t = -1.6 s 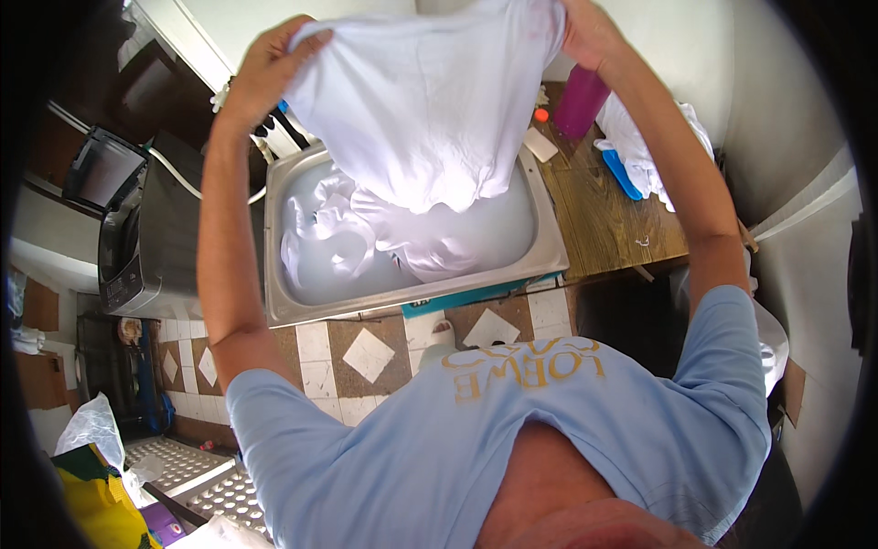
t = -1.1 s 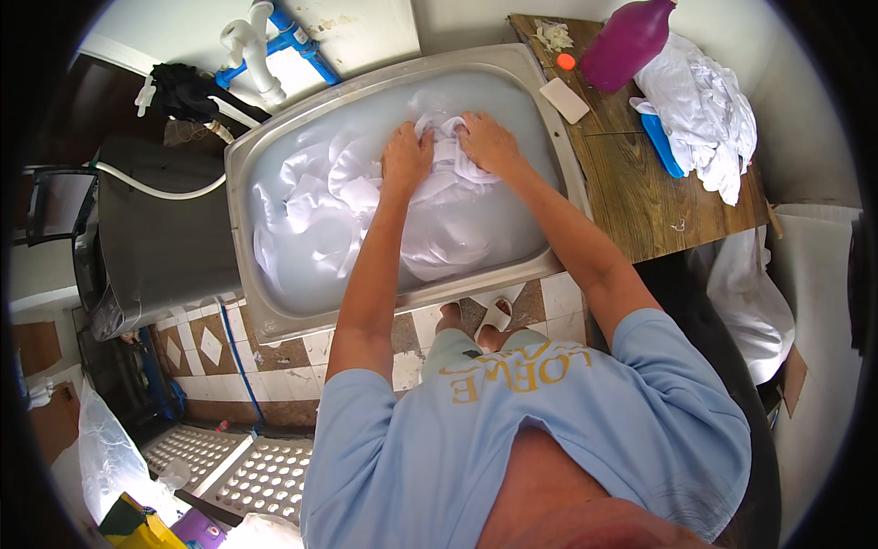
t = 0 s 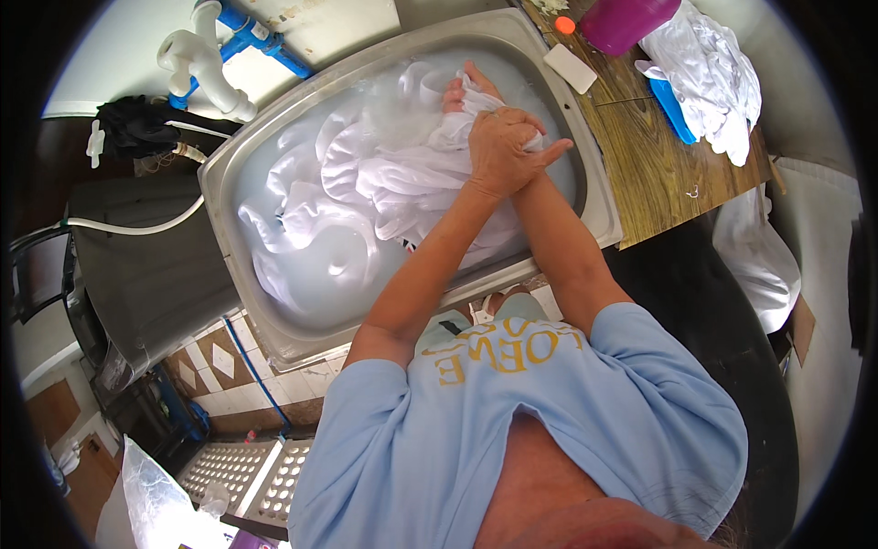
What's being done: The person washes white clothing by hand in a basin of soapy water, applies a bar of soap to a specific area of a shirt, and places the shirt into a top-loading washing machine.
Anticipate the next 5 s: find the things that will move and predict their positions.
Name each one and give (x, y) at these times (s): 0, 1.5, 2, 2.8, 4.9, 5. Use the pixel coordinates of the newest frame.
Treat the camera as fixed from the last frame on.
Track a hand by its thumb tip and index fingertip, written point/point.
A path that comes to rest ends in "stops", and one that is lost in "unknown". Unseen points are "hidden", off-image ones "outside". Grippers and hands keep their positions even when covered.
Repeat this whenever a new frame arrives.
white T-shirt with colorful print: (436, 154) (437, 131) (424, 142) (431, 136) (425, 126) (432, 135)
left hand: (551, 133)/(529, 128) (518, 124)/(502, 111) (388, 97)/(383, 110) (517, 102)/(498, 99) (524, 88)/(526, 93) (544, 104)/(519, 111)
right hand: (468, 70)/(452, 82) (469, 90)/(430, 78) (444, 79)/(420, 89) (464, 83)/(442, 87) (485, 58)/(448, 76) (466, 72)/(446, 84)

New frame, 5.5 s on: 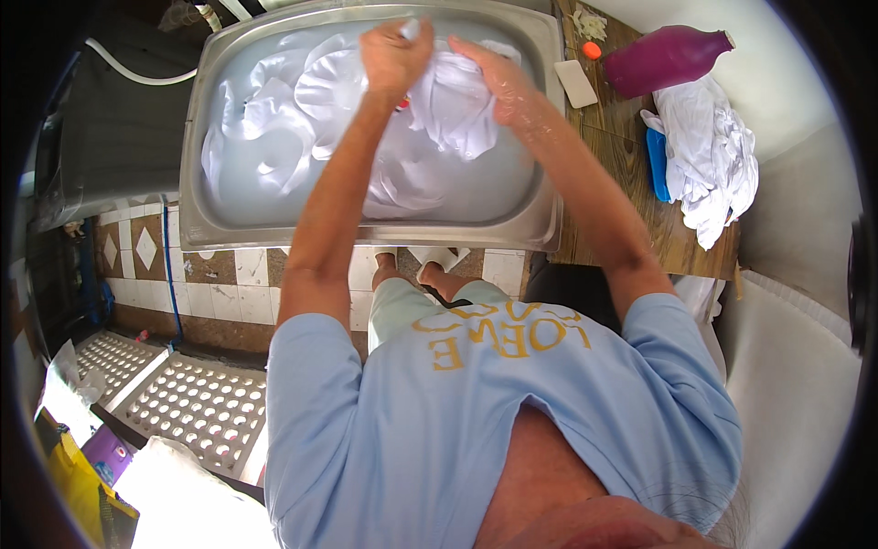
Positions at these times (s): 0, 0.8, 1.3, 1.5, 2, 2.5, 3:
white T-shirt with colorful print: (450, 96) (434, 73) (434, 64) (426, 68) (471, 70) (442, 66) (426, 66)
left hand: (447, 27)/(430, 42) (410, 23)/(399, 17) (420, 68)/(415, 65) (442, 22)/(441, 27) (428, 52)/(421, 46) outside outside
right hand: (466, 41)/(449, 51) (487, 57)/(483, 53) (448, 91)/(461, 73) (443, 70)/(463, 59) (528, 11)/(526, 14) (546, 51)/(562, 32) (533, 83)/(531, 80)

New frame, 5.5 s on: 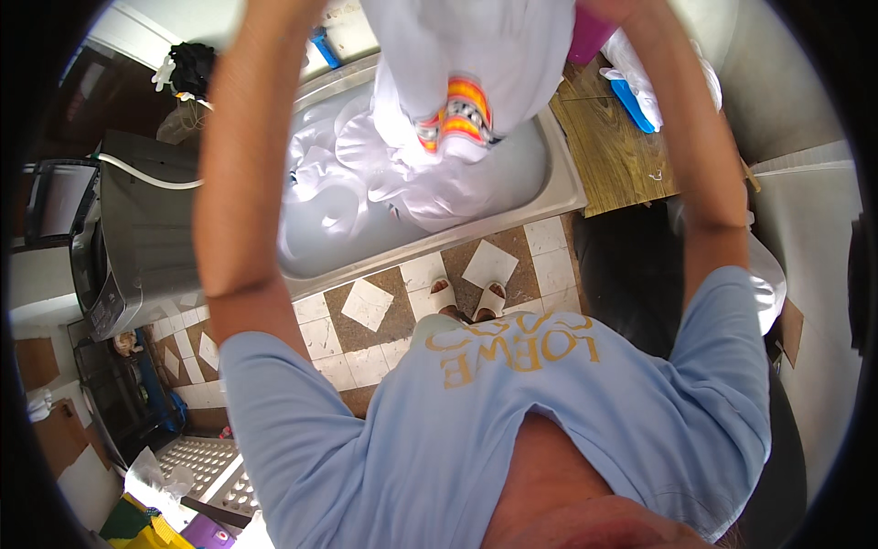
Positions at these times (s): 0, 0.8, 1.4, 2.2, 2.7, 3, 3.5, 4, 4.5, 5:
white T-shirt with colorful print: (464, 69) (443, 134) (474, 140) (465, 153) (456, 112) (448, 71) (445, 95) (448, 120) (465, 60) (429, 111)
right hand: outside (447, 89)/(442, 85) (478, 87)/(466, 93) (466, 118)/(468, 107) (442, 27)/(429, 21) unknown

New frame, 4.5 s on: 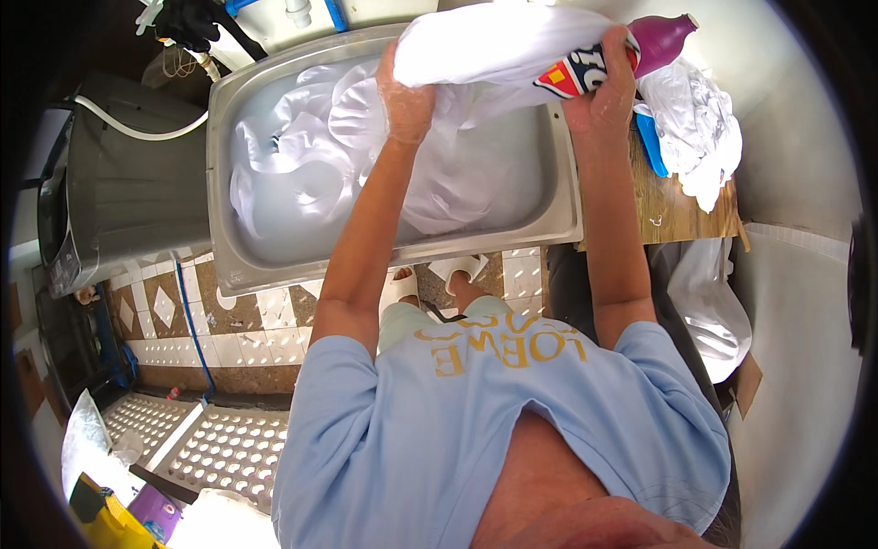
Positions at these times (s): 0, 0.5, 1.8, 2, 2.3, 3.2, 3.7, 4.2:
white T-shirt with colorful print: (505, 58) (445, 103) (494, 129) (480, 114) (459, 116) (149, 337) (135, 383) (114, 397)
left hand: (446, 60)/(422, 35) (428, 101)/(393, 62) (496, 130)/(489, 118) (512, 152)/(517, 143) (520, 154)/(524, 149) (117, 352)/(128, 335) (126, 416)/(132, 395) (92, 423)/(101, 408)
right hand: (611, 36)/(591, 20) (533, 87)/(490, 68) (451, 76)/(441, 89) (447, 98)/(445, 105) (428, 126)/(437, 119) (135, 296)/(142, 280) (120, 357)/(112, 348) (111, 380)/(118, 375)

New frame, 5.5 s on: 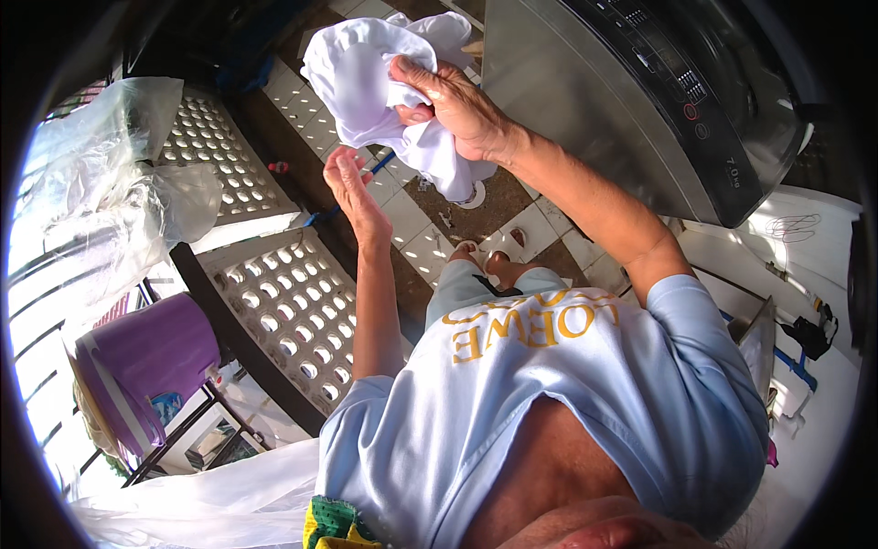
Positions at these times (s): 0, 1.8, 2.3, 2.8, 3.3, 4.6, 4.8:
white T-shirt with colorful print: (391, 96) (736, 24) hidden hidden hidden hidden hidden

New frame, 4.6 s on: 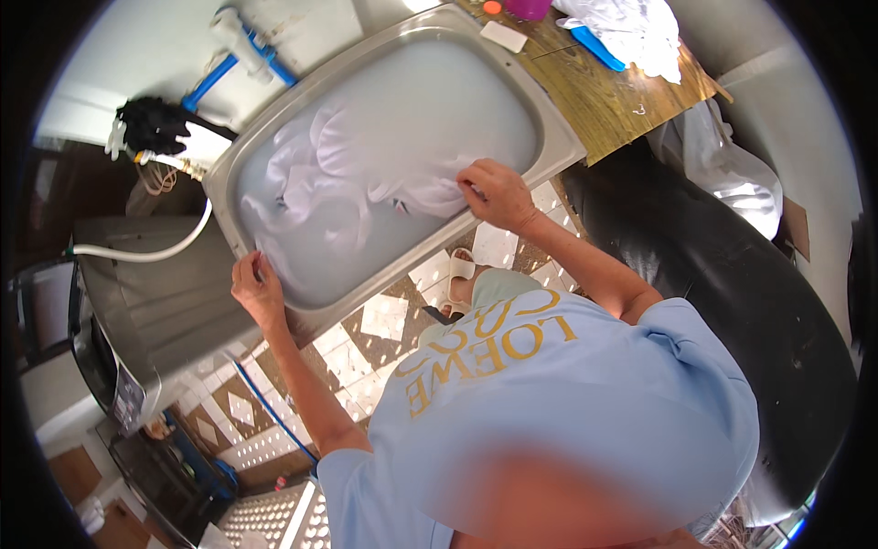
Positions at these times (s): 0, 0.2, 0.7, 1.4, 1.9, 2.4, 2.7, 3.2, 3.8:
white T-shirt with black and red logo: (432, 192) (432, 192) (435, 192) (432, 178) (436, 158) (433, 138) (432, 142) (435, 138) (457, 111)
left hand: (264, 258)/(261, 253) (309, 266)/(304, 264) (338, 275)/(337, 281) (370, 182)/(373, 147) (390, 139)/(398, 128) (387, 101)/(380, 126) (397, 95)/(390, 117) (406, 99)/(405, 96) (453, 59)/(457, 62)
right hand: (468, 186)/(469, 182) (472, 182)/(471, 179) (457, 186)/(451, 179) (415, 153)/(411, 144) (447, 108)/(445, 107) (429, 76)/(442, 83) (427, 84)/(439, 88) (424, 77)/(436, 81) (484, 59)/(489, 66)

